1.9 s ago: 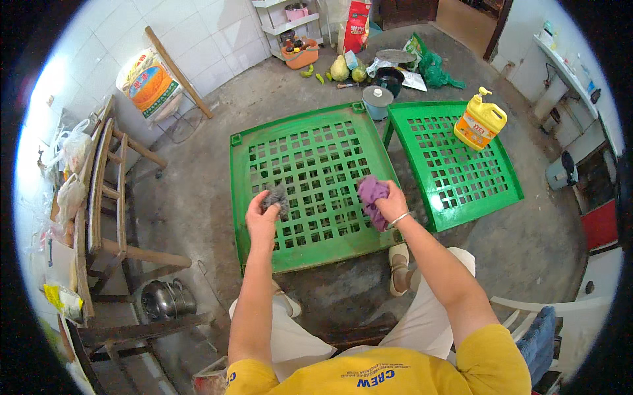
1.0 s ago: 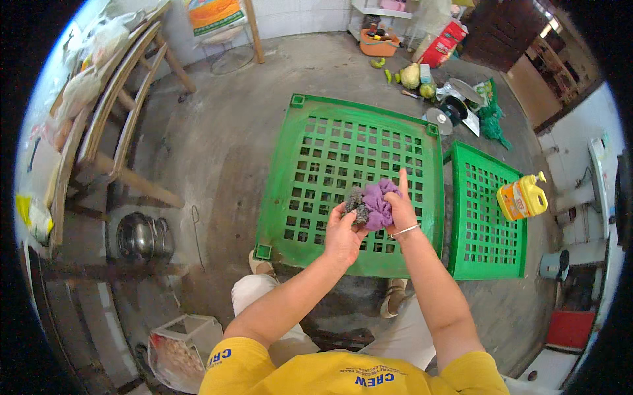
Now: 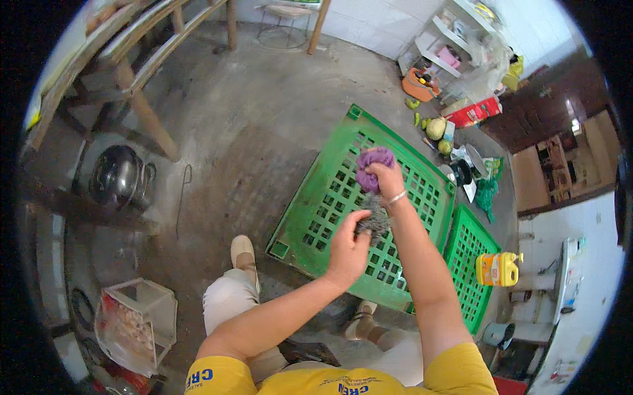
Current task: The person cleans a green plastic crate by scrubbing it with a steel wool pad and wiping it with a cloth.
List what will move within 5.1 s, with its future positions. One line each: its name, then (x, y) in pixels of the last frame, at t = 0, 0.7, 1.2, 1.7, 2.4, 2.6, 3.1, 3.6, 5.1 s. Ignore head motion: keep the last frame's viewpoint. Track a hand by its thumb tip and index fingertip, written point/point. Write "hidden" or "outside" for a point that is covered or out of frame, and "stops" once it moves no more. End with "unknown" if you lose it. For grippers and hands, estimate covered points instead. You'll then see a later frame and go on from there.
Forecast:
grey steel wool pad: (374, 218) (368, 223) (355, 219) (352, 220) (351, 197) (350, 201) (353, 202) (359, 205) (360, 193)
purple cloth: (374, 167) (353, 125) (371, 110) (388, 117) (404, 130) (421, 153) (443, 167) (451, 200) (443, 240)
left hand: (364, 228)/(363, 211) (365, 229)/(360, 217) (354, 226)/(348, 213) (352, 227)/(347, 214) (346, 204)/(341, 191) (348, 207)/(342, 194) (351, 207)/(345, 194) (355, 208)/(350, 196) (356, 198)/(350, 184)
right hand: (367, 170)/(367, 153) (347, 120)/(348, 114) (367, 106)/(370, 103) (382, 115)/(383, 114) (403, 137)/(404, 133) (418, 156)/(420, 153) (435, 168)/(442, 170) (445, 193)/(450, 193) (440, 230)/(443, 235)

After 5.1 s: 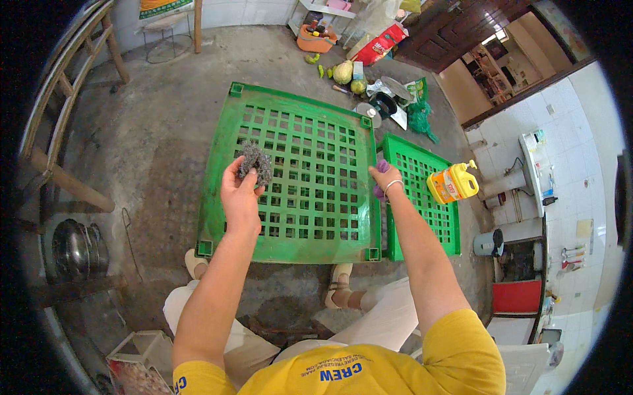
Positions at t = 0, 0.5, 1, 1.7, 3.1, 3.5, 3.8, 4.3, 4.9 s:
grey steel wool pad: (255, 164) (261, 164) (264, 167) (260, 184) (230, 180) (183, 186) (178, 178) (206, 179) (219, 184)
purple cloth: (381, 176) (357, 215) (349, 218) (385, 217) (320, 239) (257, 231) (259, 235) (349, 233) (339, 249)
left hand: (252, 170)/(243, 159) (258, 168)/(249, 157) (261, 172)/(254, 160) (257, 189)/(250, 176) (228, 187)/(219, 173) (182, 193)/(173, 181) (176, 187)/(167, 175) (204, 187)/(196, 173) (216, 192)/(207, 177)
right hand: (373, 166)/(380, 170) (354, 210)/(363, 209) (345, 225)/(354, 207) (386, 204)/(383, 197) (305, 222)/(317, 228) (236, 213)/(252, 219) (240, 216)/(256, 222) (341, 228)/(347, 225) (333, 257)/(336, 242)

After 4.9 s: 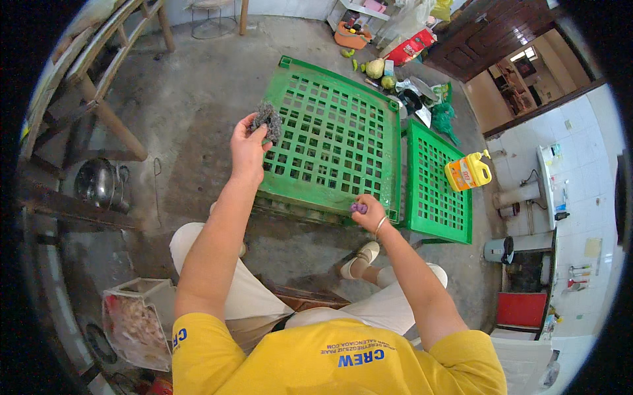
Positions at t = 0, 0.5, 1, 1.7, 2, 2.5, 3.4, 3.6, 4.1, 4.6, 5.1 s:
grey steel wool pad: (267, 121) (274, 125) (269, 120) (247, 109) (238, 107) (223, 109) (236, 94) (238, 93) (244, 94) (261, 100) (269, 105)
purple cloth: (359, 208) (370, 197) (366, 191) (327, 184) (303, 179) (275, 175) (282, 75) (285, 82) (313, 82) (337, 93) (288, 113)
left hand: (264, 127)/(257, 116) (273, 127)/(266, 117) (268, 123)/(260, 114) (245, 114)/(237, 106) (237, 111)/(228, 104) (221, 113)/(215, 107) (232, 98)/(226, 93) (232, 98)/(227, 93) (238, 99)/(231, 95) (258, 104)/(253, 98) (264, 108)/(258, 102)
right hand: (353, 214)/(356, 202) (366, 201)/(360, 195) (350, 187)/(364, 193) (309, 178)/(323, 183) (286, 174)/(299, 183) (262, 165)/(262, 164) (275, 57)/(276, 59) (279, 71)/(282, 65) (298, 70)/(309, 80) (333, 102)/(336, 90) (293, 111)/(297, 106)

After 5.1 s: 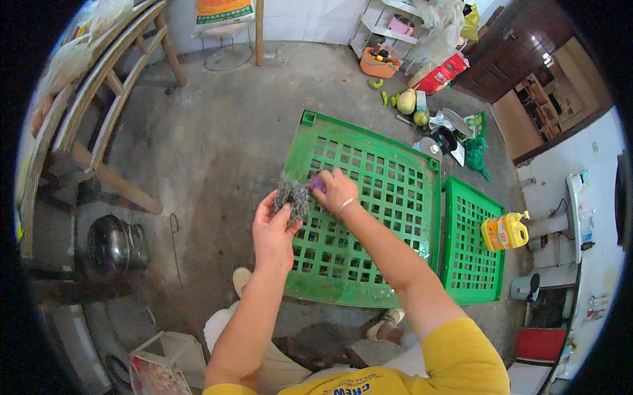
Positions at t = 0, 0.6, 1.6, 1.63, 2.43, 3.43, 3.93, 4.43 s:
grey steel wool pad: (293, 198) (293, 199) (306, 203) (305, 202) (310, 203) (308, 204) (314, 199) (301, 199)
purple cloth: (316, 184) (335, 150) (403, 194) (406, 192) (384, 159) (416, 189) (430, 225) (422, 267)
left hand: (287, 205)/(279, 192) (289, 207)/(282, 194) (298, 208)/(292, 196) (298, 208)/(292, 196) (304, 209)/(297, 197) (303, 210)/(296, 197) (309, 206)/(303, 192) (296, 207)/(287, 193)
right hand: (322, 182)/(327, 175) (334, 166)/(332, 157) (411, 188)/(411, 186) (419, 182)/(419, 179) (384, 169)/(388, 159) (414, 195)/(419, 186) (427, 232)/(426, 221) (418, 275)/(420, 262)

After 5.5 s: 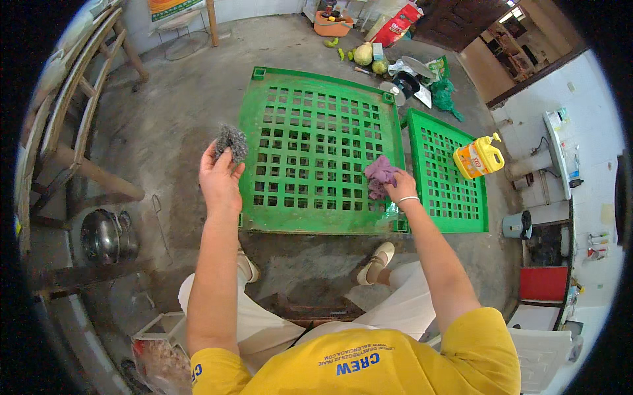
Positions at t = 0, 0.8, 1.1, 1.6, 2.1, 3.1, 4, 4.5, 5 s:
grey steel wool pad: (231, 144) (214, 143) (215, 136) (297, 154) (418, 167) (430, 171) (457, 172) (451, 165) (452, 161)
purple cloth: (380, 176) (278, 116) (270, 122) (341, 174) stops
yellow detergent pump bottle: (479, 158) (479, 158) (479, 158) (479, 158) (479, 158) (468, 177) (461, 176) (461, 179) (455, 180)
left hand: (227, 150)/(220, 142) (210, 150)/(204, 142) (211, 144)/(205, 137) (289, 163)/(286, 146) (415, 170)/(411, 158) (427, 173)/(422, 164) (455, 174)/(450, 167) (450, 169)/(445, 160) (450, 165)/(445, 153)
right hand: (389, 182)/(390, 174) (287, 112)/(283, 106) (275, 144)/(268, 136) (355, 199)/(356, 177) (455, 167)/(461, 158) (484, 160)/(487, 161) (475, 138)/(469, 146) (474, 143)/(466, 148) (468, 143)/(460, 149)

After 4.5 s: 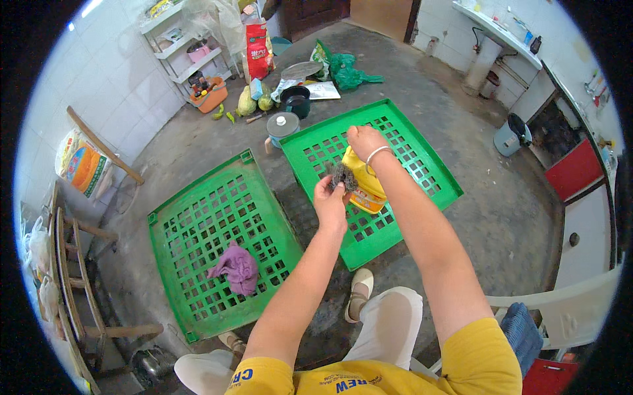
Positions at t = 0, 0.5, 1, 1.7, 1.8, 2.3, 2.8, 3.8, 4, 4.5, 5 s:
grey steel wool pad: (342, 177) (343, 169) (304, 187) (209, 264) (199, 273) (171, 248) (171, 252) (183, 262) (169, 253) (186, 300) (181, 284)
left hand: (342, 184)/(333, 176) (341, 178)/(332, 165) (300, 198)/(293, 183) (201, 291)/(197, 280) (181, 296)/(174, 288) (180, 299)/(182, 294) (180, 302)/(183, 296) (180, 295)/(182, 292) (185, 299)/(189, 295) (195, 324)/(198, 318) (193, 326)/(199, 320)
right hand: (354, 129)/(355, 138) (352, 131)/(355, 141) (331, 169)/(326, 159) (212, 273)/(208, 251) (204, 281)/(196, 263) (172, 250)/(171, 242) (175, 255)/(173, 252) (185, 259)/(182, 257) (173, 257)/(167, 251) (190, 302)/(186, 297) (183, 284)/(184, 282)

